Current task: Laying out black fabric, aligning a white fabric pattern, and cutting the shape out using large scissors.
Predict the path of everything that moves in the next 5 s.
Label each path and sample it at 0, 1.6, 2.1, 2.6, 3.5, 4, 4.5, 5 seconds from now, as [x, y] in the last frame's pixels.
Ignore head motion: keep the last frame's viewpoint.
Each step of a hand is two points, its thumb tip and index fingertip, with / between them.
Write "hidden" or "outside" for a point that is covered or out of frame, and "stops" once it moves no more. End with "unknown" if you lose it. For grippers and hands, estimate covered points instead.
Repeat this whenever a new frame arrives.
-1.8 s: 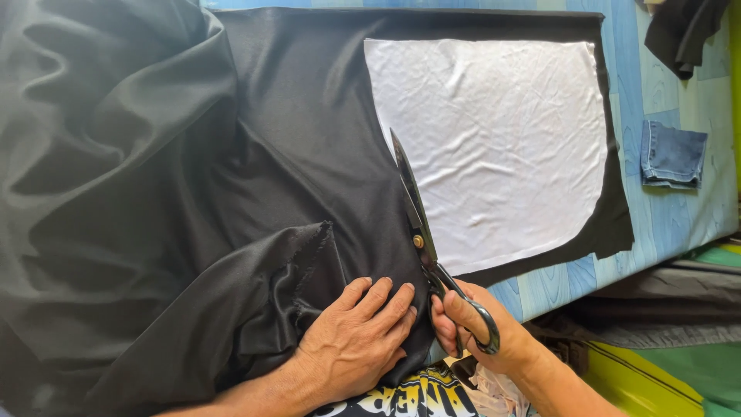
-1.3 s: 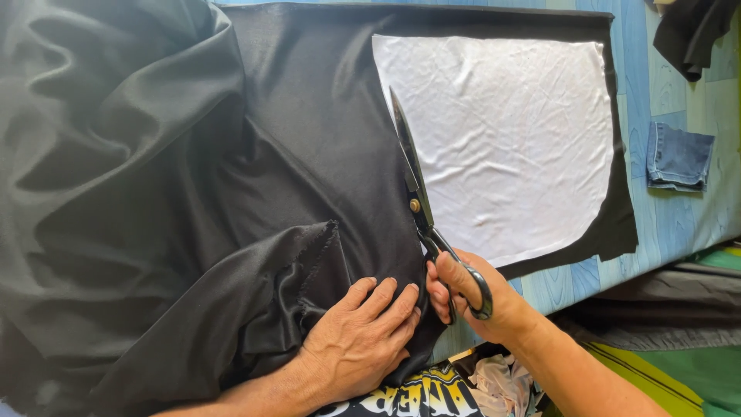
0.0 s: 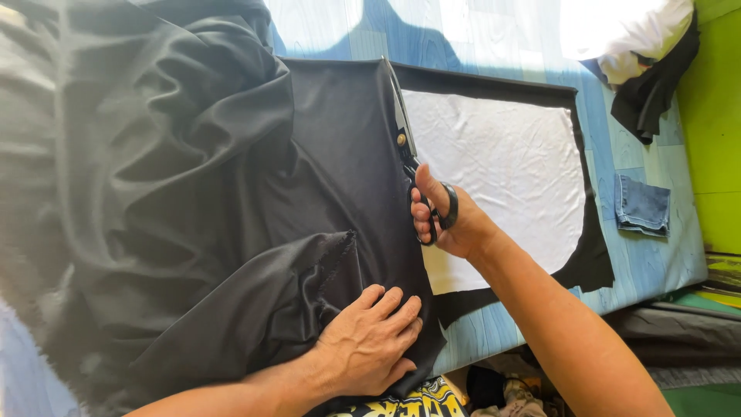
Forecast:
large black scissors: [406, 153] outside outside outside outside [539, 382] [519, 335] [512, 315]
large black satin fabric: [220, 208] hidden hidden outside outside outside hidden hidden
white fabric pattern: [498, 180] [498, 180] [498, 180] [498, 180] [470, 169] [343, 167] [351, 189] [331, 176]
black fabric piece with jagged corner: [588, 255] [588, 255] [588, 255] [588, 255] [561, 210] [439, 48] [426, 59] [428, 79]
right hand: [421, 162]/[417, 198] outside outside outside outside outside [543, 394]/[528, 395] [552, 368]/[523, 371]

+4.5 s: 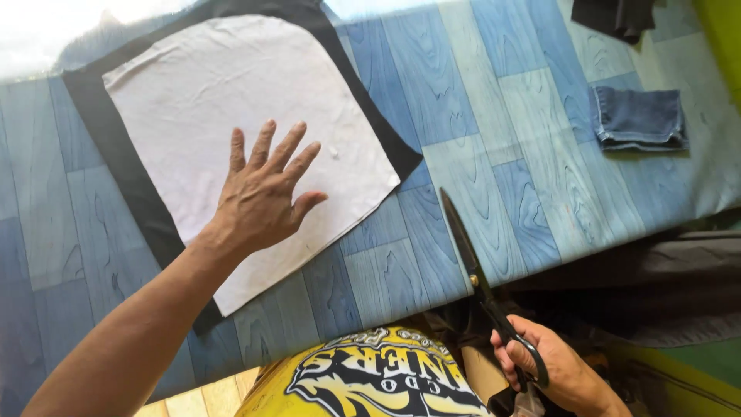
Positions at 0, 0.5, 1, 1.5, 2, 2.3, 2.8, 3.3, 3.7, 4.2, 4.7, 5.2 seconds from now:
large black scissors: [478, 284] [452, 259] [445, 253] [443, 251] [430, 226] [431, 231] [412, 196] [400, 168] [403, 167] [388, 141] [379, 126] [462, 221]
white fabric pattern: [249, 156] [238, 151] [239, 140] [251, 141] [247, 140] [248, 143] [248, 147] [244, 153] [245, 155] [241, 159] [252, 159] [274, 149]
black fabric piece with jagged corner: [307, 17] [329, 36] [355, 85] [361, 95] [358, 89] [360, 89] [353, 74] [345, 57] [340, 48] [334, 36] [310, 18] [325, 33]
left hand: [324, 194]/[314, 142] [290, 172]/[275, 112] [300, 183]/[286, 123] [300, 181]/[286, 122] [298, 182]/[284, 124] [298, 182]/[284, 122] [296, 181]/[284, 122] [296, 185]/[285, 123] [296, 184]/[283, 122] [296, 186]/[282, 121] [295, 189]/[282, 125] [294, 176]/[284, 119]
right hand: [503, 344]/[495, 348] [484, 307]/[471, 318] [456, 307]/[459, 311] [447, 304]/[459, 311] [431, 272]/[447, 283] [429, 280]/[451, 286] [410, 240]/[432, 252] [402, 209]/[421, 225] [404, 207]/[429, 221] [391, 177]/[416, 196] [387, 162]/[414, 181] [503, 275]/[483, 277]

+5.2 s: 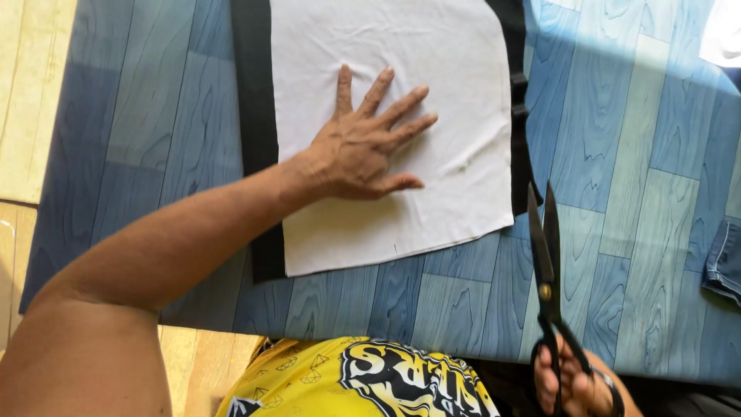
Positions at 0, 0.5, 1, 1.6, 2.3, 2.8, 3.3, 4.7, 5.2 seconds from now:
large black scissors: [548, 298] [388, 380] [301, 367] [291, 348] [280, 294] [272, 249] [272, 198] [258, 66] [260, 51]
black fabric piece with jagged corner: [514, 41] [526, 175] stops
left hand: [426, 183]/[437, 114] [263, 259]/[258, 250] [250, 262]/[251, 262] [249, 258]/[251, 259] [240, 248]/[235, 255] [234, 247]/[219, 259] [234, 244]/[218, 259] [238, 254]/[223, 264] [238, 255]/[224, 265]
right hand: [575, 377]/[539, 359] outside outside [272, 409]/outside [257, 341]/[266, 368] [247, 289]/[259, 324] [247, 238]/[262, 271] [257, 91]/[261, 149] [267, 72]/[271, 133]

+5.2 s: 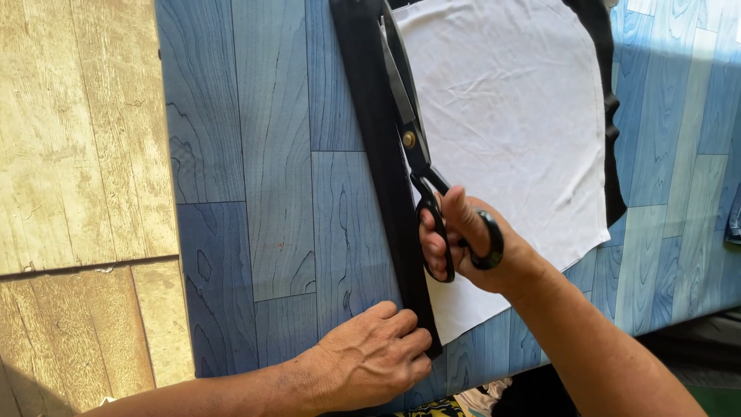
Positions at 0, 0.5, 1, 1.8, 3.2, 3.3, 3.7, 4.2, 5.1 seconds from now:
large black scissors: [416, 148] [423, 178] [585, 339] [630, 336] [601, 251] [595, 247] [610, 241] [600, 232] [602, 225]
white fabric pattern: [504, 151] [504, 151] [504, 151] [469, 222] [454, 232] [455, 233] [459, 233] [455, 232] [440, 220]
black fabric piece with jagged corner: [596, 23] [596, 23] [596, 23] [640, 94] [605, 99] [607, 99] [623, 105] [628, 113] [638, 134]
narrow black fabric strip: [387, 174] [378, 188] [386, 144] [401, 60] stops
right hand: [461, 189]/[430, 228] [488, 223]/[435, 256] [624, 405]/[575, 396] [685, 394]/[627, 382] [622, 305]/[604, 308] [614, 301]/[604, 306] [637, 293]/[622, 299] [620, 280]/[626, 290] [628, 275]/[625, 283]

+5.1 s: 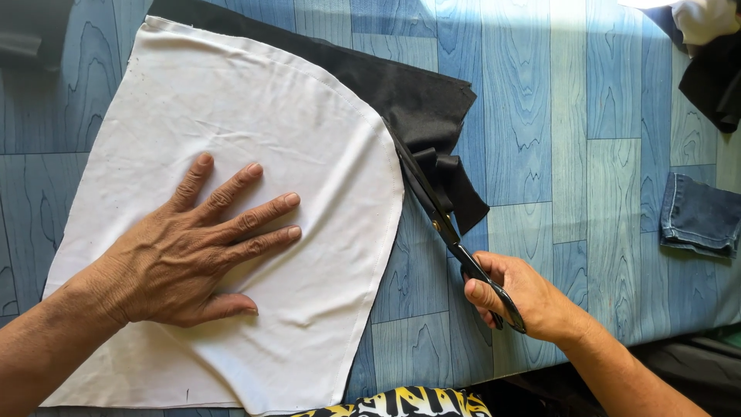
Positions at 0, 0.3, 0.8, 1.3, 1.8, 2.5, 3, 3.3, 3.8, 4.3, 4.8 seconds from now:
large black scissors: [443, 227] [443, 231] [433, 210] [439, 205] [437, 201] [429, 196] [418, 185] [421, 189] [412, 180] [405, 167] [392, 158]
white fabric pattern: [232, 226] [220, 220] [211, 220] [201, 228] [203, 228] [216, 233] [220, 241] [220, 245] [228, 248] [231, 251] [228, 258]
black fabric piece with jagged corner: [423, 110] [423, 114] [422, 111] [429, 119] stops
left hand: [259, 316]/[298, 230] [239, 310]/[287, 228] [361, 291]/[378, 200] [345, 310]/[375, 228] [338, 324]/[374, 242] [329, 343]/[371, 265] [322, 359]/[371, 282] [319, 365]/[371, 291] [318, 371]/[373, 298] [313, 378]/[372, 311] [311, 382]/[371, 315]
right hand: [463, 286]/[480, 297] [466, 288]/[482, 302] [449, 268]/[468, 282] [459, 265]/[479, 273] [452, 261]/[487, 267] [443, 252]/[485, 254] [432, 249]/[469, 251] [439, 249]/[476, 250] [424, 239]/[468, 243] [422, 226]/[464, 225] [409, 216]/[454, 217]

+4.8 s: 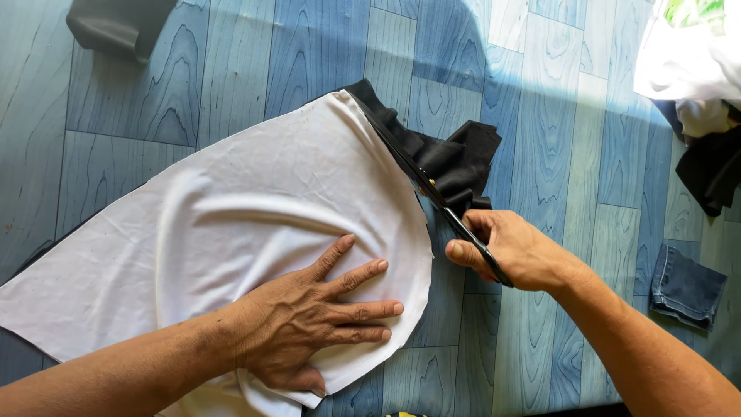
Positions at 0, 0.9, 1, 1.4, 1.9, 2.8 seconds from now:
large black scissors: [430, 190] [581, 227] [590, 228] stops
white fabric pattern: [255, 261] [336, 235] stops
black fabric piece with jagged corner: [455, 160] [463, 166] [464, 170] [577, 344] hidden hidden
narrow black fabric strip: [119, 25] outside [377, 80] [549, 337] hidden hidden
left hand: [323, 397]/[392, 337] [381, 80]/[340, 20] [445, 177]/[439, 110] [534, 326]/[555, 327] [383, 281]/[421, 248] [329, 329]/[333, 279]
right hand: [441, 246]/[481, 254] [566, 275]/[589, 279] [578, 273]/[596, 268] [592, 404]/[626, 350] [550, 409]/[566, 407] [622, 387]/[606, 381]

